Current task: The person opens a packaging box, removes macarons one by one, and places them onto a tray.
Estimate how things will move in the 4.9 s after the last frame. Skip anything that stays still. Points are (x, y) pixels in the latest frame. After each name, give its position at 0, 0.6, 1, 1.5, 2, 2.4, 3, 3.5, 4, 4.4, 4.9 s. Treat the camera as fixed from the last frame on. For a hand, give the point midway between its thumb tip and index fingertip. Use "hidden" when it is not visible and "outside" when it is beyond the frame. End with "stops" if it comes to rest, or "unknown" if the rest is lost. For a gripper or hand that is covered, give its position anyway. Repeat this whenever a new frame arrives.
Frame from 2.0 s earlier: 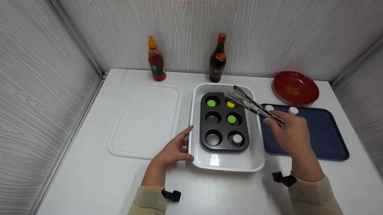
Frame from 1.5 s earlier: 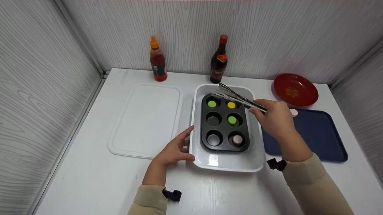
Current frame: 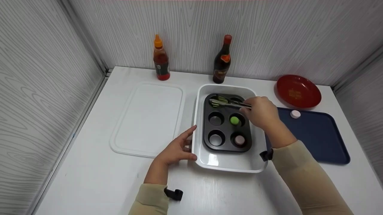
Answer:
metal tongs: (232, 103) (232, 104) (233, 104) (236, 104) (247, 103) (259, 104) (275, 113) (296, 117) (309, 119) (315, 118) (322, 121)
green macaron: (215, 103) (216, 102) (216, 102) (220, 99) (228, 96) (240, 94) (259, 100) (280, 101) (295, 103) (300, 102) (308, 105)
right hand: (240, 105) (238, 106) (239, 107) (242, 107) (253, 106) (266, 108) (283, 120) (305, 124) (319, 127) (324, 128) (333, 131)

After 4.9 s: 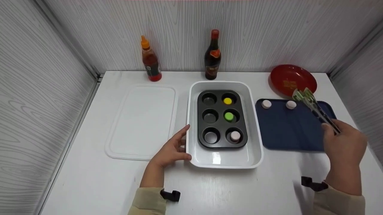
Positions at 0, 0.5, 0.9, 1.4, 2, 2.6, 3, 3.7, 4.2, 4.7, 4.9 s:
metal tongs: (317, 110) (324, 112) (329, 112) (328, 115) (329, 117) (333, 112) (324, 107) (311, 107) (279, 125) (265, 135) (264, 136)
green macaron: (301, 96) (307, 98) (316, 99) (317, 103) (315, 106) stops
right hand: (329, 119) (334, 121) (341, 122) (338, 124) (336, 126) (340, 122) (332, 118) (322, 118) (291, 130) (278, 138) (276, 140)

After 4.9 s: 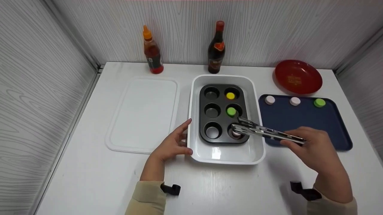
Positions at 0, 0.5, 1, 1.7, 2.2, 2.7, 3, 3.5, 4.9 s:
metal tongs: (267, 132) (263, 135) (260, 136) (263, 134) (271, 133) (288, 131) (298, 132) (306, 139) (305, 140)
pink macaron: (237, 132) (237, 132) (238, 131) (238, 129) (242, 125) (254, 120) (263, 119) (273, 126) (273, 134)
right hand: (279, 136) (274, 138) (270, 140) (274, 137) (283, 138) (301, 137) (311, 138) (320, 146) (317, 145)

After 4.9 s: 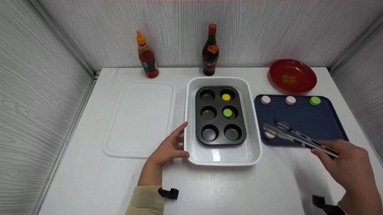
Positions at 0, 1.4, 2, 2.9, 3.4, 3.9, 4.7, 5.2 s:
metal tongs: (300, 139) (268, 113) (253, 115) (249, 118) (249, 117) (255, 117) (278, 118) (292, 121)
green macaron: (227, 113) (227, 113) (227, 113) (228, 112) (229, 111) (231, 109) (249, 107) (264, 107)
right hand: (313, 144) (278, 117) (263, 119) (257, 120) (258, 120) (264, 119) (288, 124) (305, 127)

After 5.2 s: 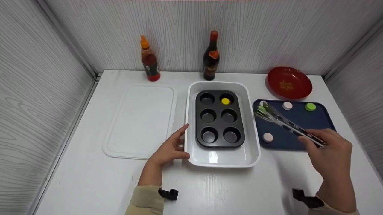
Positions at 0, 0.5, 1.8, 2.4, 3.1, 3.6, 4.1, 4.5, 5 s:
metal tongs: (289, 124) (308, 132) (322, 152) (324, 150) (286, 122) (256, 108) (245, 103) stops
green macaron: (263, 110) (279, 116) (297, 138) (295, 141) stops
right hand: (301, 131) (321, 140) (339, 165) (339, 162) (298, 133) (267, 114) (255, 106) (252, 104) (249, 104)

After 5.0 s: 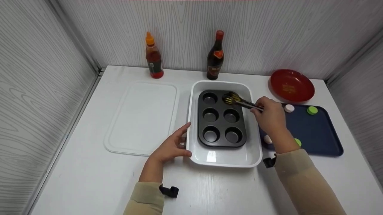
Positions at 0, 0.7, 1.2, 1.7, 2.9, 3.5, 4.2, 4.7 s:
metal tongs: (245, 103) (245, 103) (251, 103) (262, 105) (316, 120) (344, 131) (350, 154) (345, 160)
yellow macaron: (230, 100) (230, 99) (234, 97) (242, 97) (293, 103) (323, 112) (330, 138) (323, 144)
right hand: (252, 105) (255, 108) (261, 109) (271, 114) (327, 134) (359, 149) (363, 169) (356, 172)

